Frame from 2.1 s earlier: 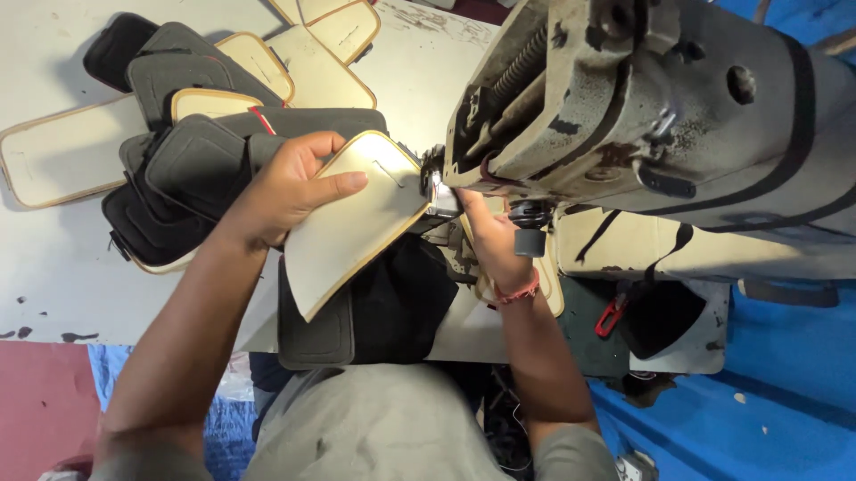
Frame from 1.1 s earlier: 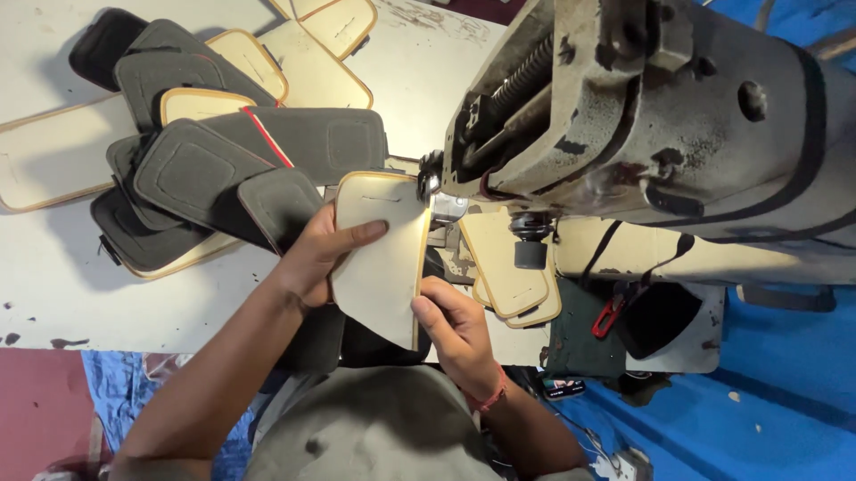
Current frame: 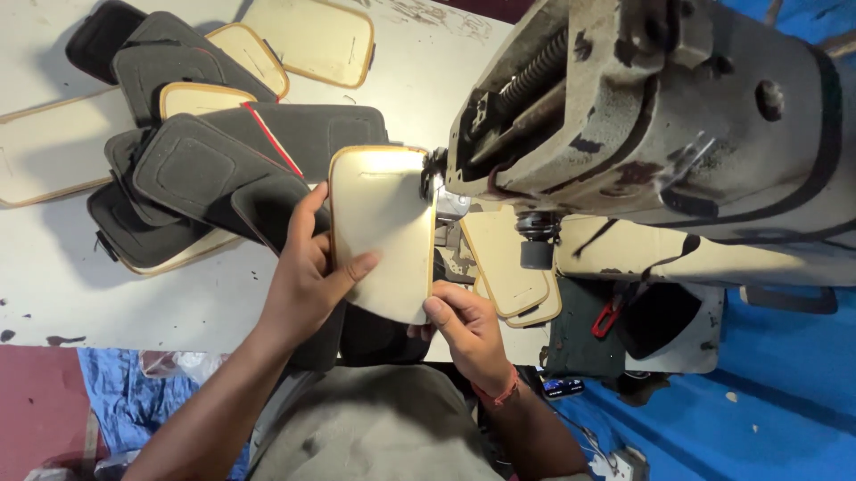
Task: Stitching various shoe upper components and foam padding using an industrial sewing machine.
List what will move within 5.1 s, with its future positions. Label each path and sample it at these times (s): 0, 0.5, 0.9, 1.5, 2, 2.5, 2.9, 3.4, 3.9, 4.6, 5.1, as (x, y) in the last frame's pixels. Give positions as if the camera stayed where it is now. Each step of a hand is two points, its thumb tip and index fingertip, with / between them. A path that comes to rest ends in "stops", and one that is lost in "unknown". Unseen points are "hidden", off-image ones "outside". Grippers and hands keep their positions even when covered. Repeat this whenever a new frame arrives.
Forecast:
cream foam pad with tan edging: (383, 230) (383, 210) (380, 188) (379, 141) (381, 124) (376, 197) stops
cream foam pad with tan edging: (506, 265) (506, 265) (506, 265) (506, 265) (506, 265) (506, 265) (496, 255) (560, 288) (381, 328) (493, 335) (459, 338)
black fabric shoe panel: (315, 325) (315, 325) (315, 325) (315, 325) (315, 325) (315, 325) (304, 325) (343, 322) (327, 310) (449, 341) (374, 306)
left hand: (373, 260)/(330, 188) (373, 231)/(334, 168) (373, 211)/(332, 147) (371, 162)/(328, 99) (374, 144)/(335, 81) (383, 285)/(379, 261) (355, 308)/(351, 234) (335, 308)/(350, 270) (349, 323)/(333, 305) (334, 328)/(321, 283) (365, 283)/(381, 266)
right hand: (431, 303)/(411, 309) (433, 294)/(413, 305) (433, 269)/(414, 277) (538, 289)/(537, 277) (669, 290)/(718, 285) (524, 281)/(552, 263) (485, 282)/(530, 241) (582, 300)/(582, 278) (428, 336)/(413, 321) (491, 346)/(486, 305) (497, 355)/(486, 320)

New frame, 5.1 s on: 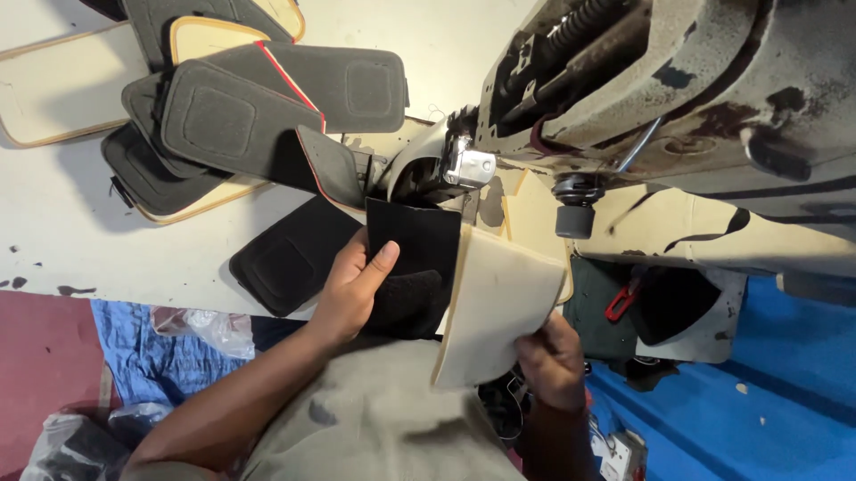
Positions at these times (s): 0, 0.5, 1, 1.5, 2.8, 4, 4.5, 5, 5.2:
cream foam pad with tan edging: (495, 307) (418, 278) (411, 274) (405, 234) (415, 197) (410, 181) (411, 164) (419, 128) (421, 109)
left hand: (392, 245)/(409, 230) (375, 250)/(406, 239) (388, 255)/(406, 239) (381, 207)/(401, 197) (391, 152)/(413, 147) (396, 223)/(404, 198) (402, 222)/(412, 193) (413, 178)/(421, 156) (416, 155)/(424, 141)
right hand: (521, 332)/(513, 295) (453, 305)/(464, 288) (449, 303)/(467, 291) (456, 262)/(450, 271) (471, 276)/(459, 250) (447, 273)/(429, 274) (456, 254)/(439, 262) (463, 217)/(445, 226) (465, 202)/(444, 207)

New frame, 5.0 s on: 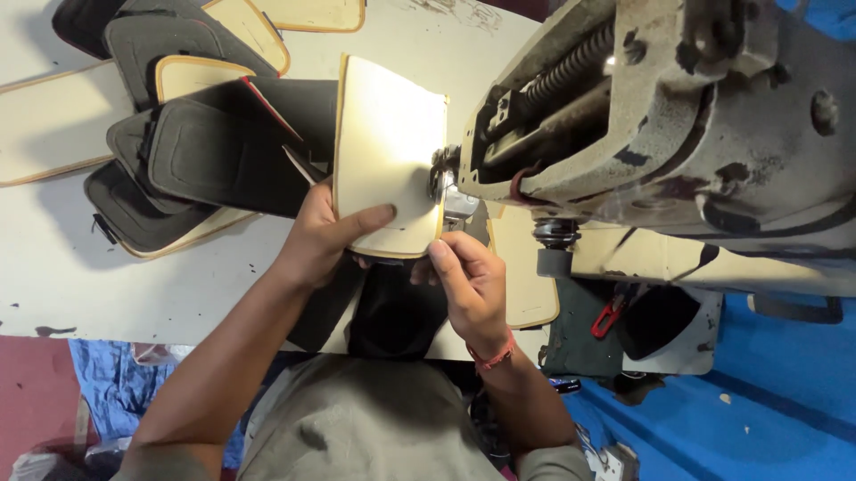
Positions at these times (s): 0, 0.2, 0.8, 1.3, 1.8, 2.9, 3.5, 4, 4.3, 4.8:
cream foam pad with tan edging: (389, 163) (390, 145) (346, 170) (344, 200) (355, 196) (358, 197) (365, 222) (380, 248) (381, 246) (387, 241)
left hand: (385, 211)/(393, 188) (387, 190)/(395, 173) (377, 201)/(372, 185) (390, 234)/(384, 217) (409, 216)/(399, 198) (374, 212)/(411, 239) (363, 274)/(344, 226) (385, 228)/(373, 167) (381, 222)/(370, 164) (385, 219)/(361, 152)
right hand: (437, 246)/(420, 254) (438, 232)/(418, 236) (409, 291)/(397, 291) (403, 297)/(396, 297) (399, 299)/(395, 296) (402, 302)/(399, 291) (414, 298)/(406, 284) (422, 279)/(399, 260) (421, 271)/(401, 262) (427, 306)/(408, 305)

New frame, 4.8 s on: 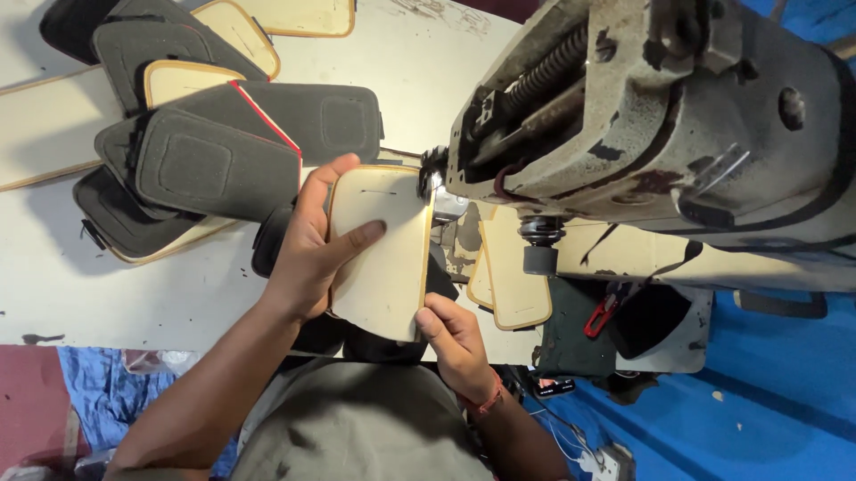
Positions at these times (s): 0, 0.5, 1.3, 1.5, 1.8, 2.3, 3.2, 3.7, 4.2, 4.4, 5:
cream foam pad with tan edging: (380, 250) (378, 225) (384, 175) (385, 154) (386, 125) (364, 117) (377, 175) stops
cream foam pad with tan edging: (518, 275) (518, 275) (518, 275) (518, 275) (518, 275) (518, 275) (518, 275) (511, 280) (502, 280) (509, 302) (404, 309)
pile of black padded shoe components: (209, 160) (209, 160) (209, 160) (209, 160) (209, 160) (209, 160) (120, 134) stops
left hand: (377, 229)/(354, 163) (370, 257)/(317, 165) (378, 202)/(330, 116) (379, 181)/(330, 93) (377, 151)/(330, 64) (340, 130)/(289, 54) (221, 194)/(216, 165) (408, 316)/(388, 269) (381, 295)/(377, 253) (377, 287)/(381, 257) (370, 285)/(390, 268)
right hand: (421, 314)/(402, 313) (423, 303)/(402, 304) (432, 250)/(414, 263) (442, 251)/(427, 254) (689, 304)/(707, 293) (715, 288)/(743, 279) (681, 296)/(730, 296) (500, 295)/(547, 266) (504, 299)/(527, 285) (535, 316)/(535, 305) (440, 321)/(448, 305)

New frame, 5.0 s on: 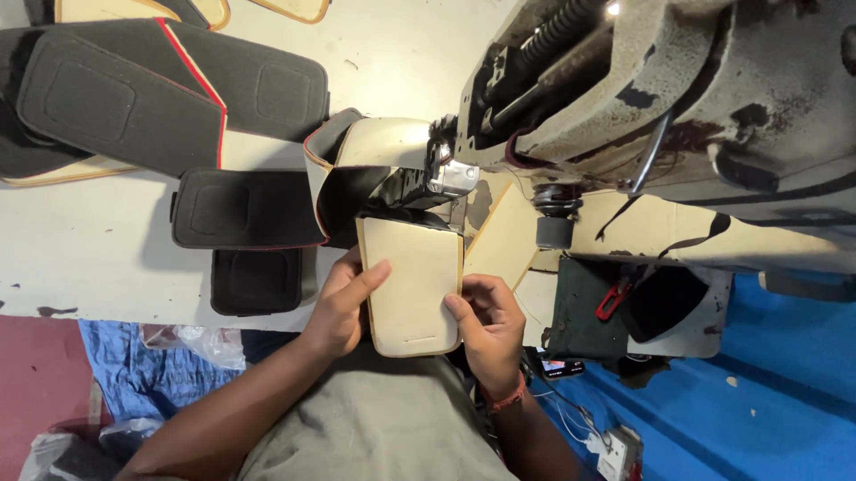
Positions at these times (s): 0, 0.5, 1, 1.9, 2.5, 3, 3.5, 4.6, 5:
cream foam pad with tan edging: (412, 286) (407, 276) (390, 249) (391, 217) (394, 206) (386, 199) (385, 185) (386, 110) (358, 100)
left hand: (378, 261)/(398, 244) (382, 262)/(400, 244) (366, 221)/(380, 197) (364, 180)/(380, 158) (366, 175)/(379, 155) (371, 241)/(378, 210) (377, 247)/(369, 191) (387, 165)/(391, 147) (385, 155)/(374, 128)
right hand: (450, 300)/(458, 284) (450, 294)/(459, 277) (442, 263)/(434, 276) (711, 268)/(773, 269) (440, 282)/(431, 267) (429, 279)/(410, 275) (430, 269)/(413, 265) (438, 219)/(418, 223) (414, 263)/(400, 265)

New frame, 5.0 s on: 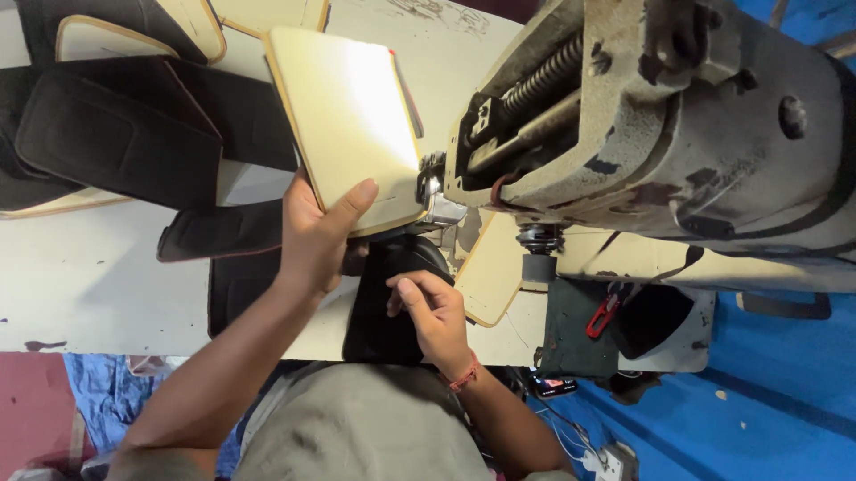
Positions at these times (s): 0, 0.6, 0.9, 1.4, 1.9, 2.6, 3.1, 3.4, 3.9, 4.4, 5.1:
cream foam pad with tan edging: (348, 131) (313, 181) (322, 198) (327, 197) (330, 189) (333, 223) (365, 248) (370, 242) (375, 251) (376, 241) (372, 200)
left hand: (372, 186)/(362, 158) (366, 234)/(365, 226) (382, 237)/(379, 231) (391, 222)/(388, 222) (397, 202)/(401, 205) (390, 220)/(418, 239) (454, 357)/(464, 349) (331, 212)/(320, 158) (362, 235)/(331, 167) (364, 230)/(346, 183) (360, 244)/(305, 162)
right hand: (404, 285)/(390, 286) (396, 298)/(387, 297) (396, 300)/(389, 298) (395, 297)/(388, 296) (396, 298)/(390, 298) (399, 298)/(394, 284) (399, 303)/(391, 300) (397, 323)/(383, 308) (400, 333)/(374, 332) (420, 321)/(397, 325) (417, 289)/(391, 290)

